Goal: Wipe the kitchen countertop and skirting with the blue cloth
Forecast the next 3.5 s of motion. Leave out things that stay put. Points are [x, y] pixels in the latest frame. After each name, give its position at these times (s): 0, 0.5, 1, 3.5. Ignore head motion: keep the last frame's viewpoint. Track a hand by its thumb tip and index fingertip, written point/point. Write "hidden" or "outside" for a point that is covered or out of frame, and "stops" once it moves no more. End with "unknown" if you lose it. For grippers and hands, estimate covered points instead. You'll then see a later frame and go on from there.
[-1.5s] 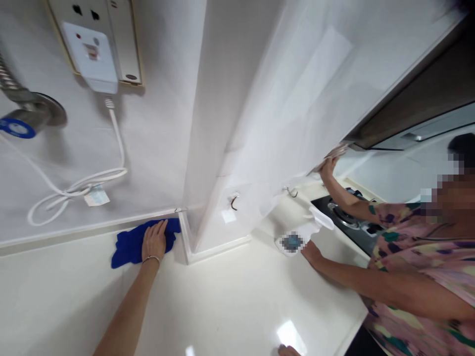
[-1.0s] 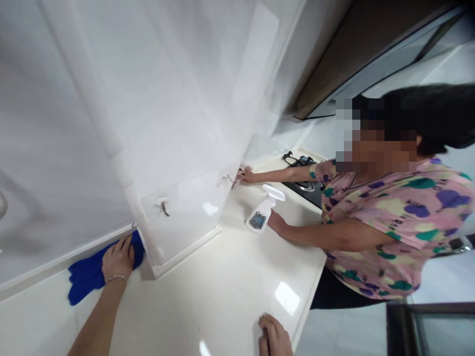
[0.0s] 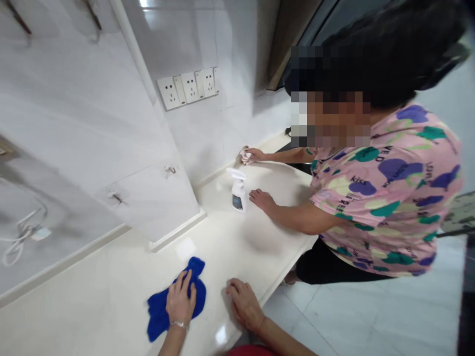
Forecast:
blue cloth: [177, 299] [178, 340] outside [128, 278]
left hand: [189, 285]/[190, 271] [188, 321]/[188, 302] outside [141, 259]/[143, 252]
right hand: [238, 303]/[227, 294] [240, 294]/[236, 291] [240, 296]/[238, 292] [239, 288]/[233, 289]

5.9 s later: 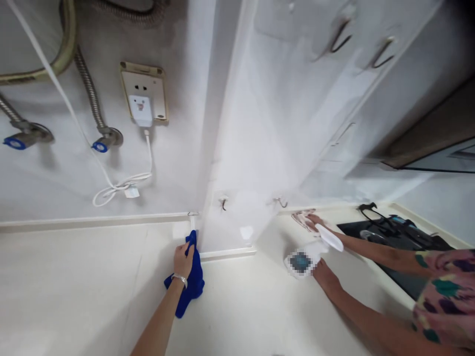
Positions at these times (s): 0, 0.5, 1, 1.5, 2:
blue cloth: [186, 275] [183, 250] [180, 282] [213, 323] [167, 325]
left hand: [191, 245]/[190, 242] [191, 228]/[189, 224] [194, 263]/[194, 254] [228, 309]/[238, 297] [185, 291]/[181, 282]

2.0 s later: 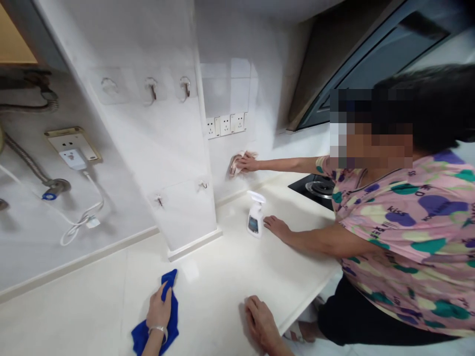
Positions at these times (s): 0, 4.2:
blue cloth: [158, 318] [216, 249]
left hand: [167, 286]/[165, 283] [187, 286]/[177, 275]
right hand: [250, 312]/[245, 310] [211, 249]/[204, 237]

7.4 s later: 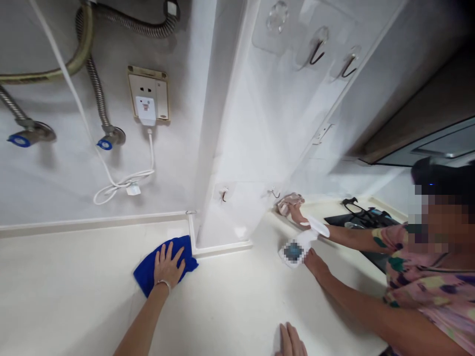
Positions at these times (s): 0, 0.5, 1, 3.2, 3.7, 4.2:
blue cloth: [165, 265] [168, 235] [166, 249] [118, 246] [169, 240] [166, 247]
left hand: [182, 260]/[182, 248] [180, 227]/[181, 221] [177, 245]/[182, 237] [137, 233]/[120, 233] [186, 232]/[180, 224] [181, 246]/[182, 237]

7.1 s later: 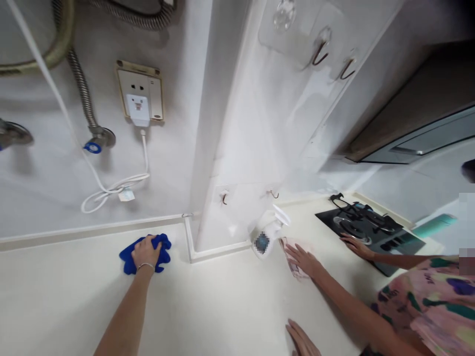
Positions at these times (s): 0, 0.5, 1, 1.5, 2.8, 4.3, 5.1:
blue cloth: [145, 254] [125, 295] outside [186, 355] [168, 331] [188, 272] [220, 267]

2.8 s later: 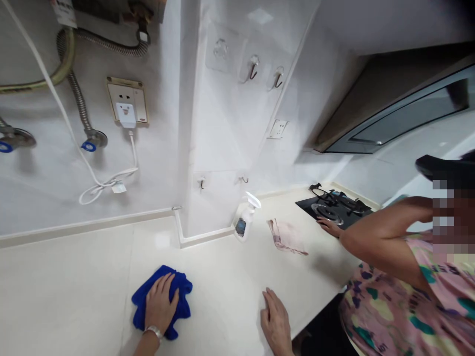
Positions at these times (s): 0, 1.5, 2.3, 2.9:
blue cloth: [161, 301] [178, 254] [206, 248] [214, 243]
left hand: [174, 288]/[174, 276] [182, 241]/[178, 234] [213, 238]/[214, 228] [219, 240]/[229, 235]

